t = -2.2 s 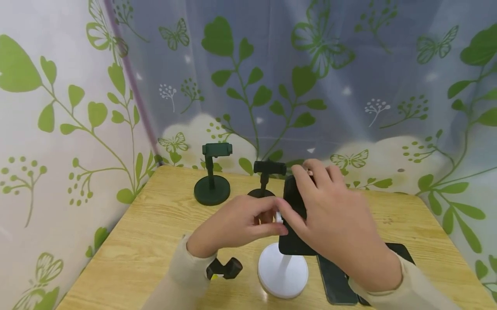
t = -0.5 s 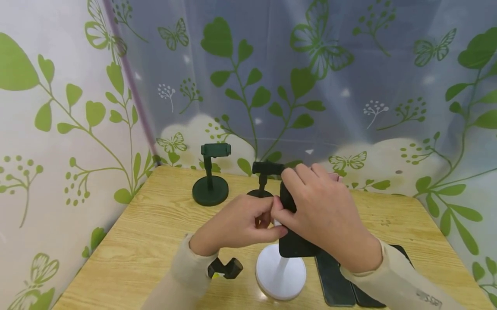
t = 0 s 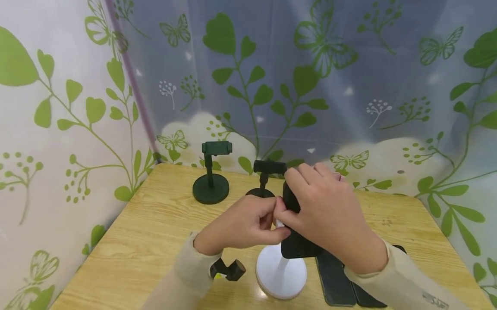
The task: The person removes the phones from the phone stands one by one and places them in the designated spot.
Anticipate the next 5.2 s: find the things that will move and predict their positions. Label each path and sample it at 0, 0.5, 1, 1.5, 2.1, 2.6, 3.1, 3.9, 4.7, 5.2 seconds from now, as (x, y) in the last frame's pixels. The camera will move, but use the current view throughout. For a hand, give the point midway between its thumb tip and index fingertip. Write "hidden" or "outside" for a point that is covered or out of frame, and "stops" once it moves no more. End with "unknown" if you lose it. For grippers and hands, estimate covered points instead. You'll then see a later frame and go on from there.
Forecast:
black smartphone: (303, 219) (302, 221) (301, 221) (301, 225) (301, 232) (303, 235) (304, 236) (305, 236) (308, 236) (314, 241)
left hand: (277, 224) (274, 228) (272, 230) (271, 231) (269, 228) (273, 228) (277, 227) (279, 227) (286, 224) (287, 225)
right hand: (292, 194) (291, 196) (291, 198) (291, 201) (290, 210) (292, 209) (294, 209) (294, 208) (295, 205) (303, 207)

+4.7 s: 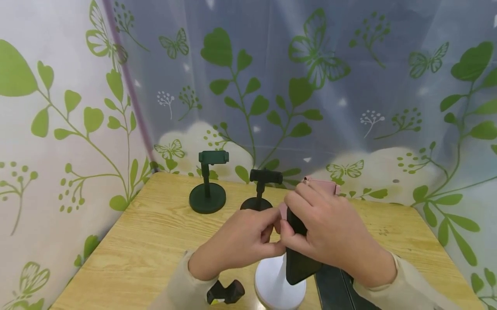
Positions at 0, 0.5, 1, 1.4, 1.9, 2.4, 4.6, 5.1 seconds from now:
black smartphone: (304, 244) (321, 260) (380, 292) (418, 269) (438, 259) (451, 287) (431, 291) (424, 288)
large black smartphone: hidden hidden hidden (406, 291) (406, 291) (406, 291) (399, 290) (393, 289)
right hand: (290, 212) (298, 215) (344, 231) (397, 227) (431, 226) (421, 250) (401, 254) (394, 254)

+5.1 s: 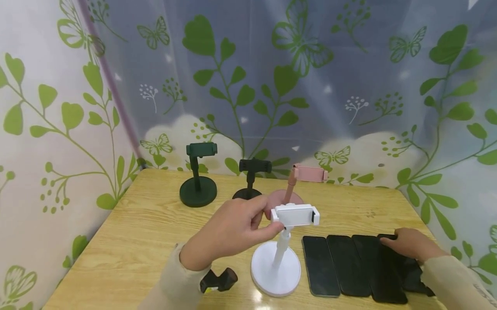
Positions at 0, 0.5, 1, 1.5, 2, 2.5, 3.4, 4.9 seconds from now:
white phone stand: (282, 247) (282, 247) (285, 244) (285, 243) (285, 243) (284, 244) (281, 246) (351, 185)
left hand: (274, 220) (273, 221) (275, 220) (273, 220) (273, 220) (273, 220) (262, 200) (261, 190)
right hand: (380, 236) (369, 216) (313, 192) (307, 195) (305, 203) (303, 208) (300, 202) (372, 151)

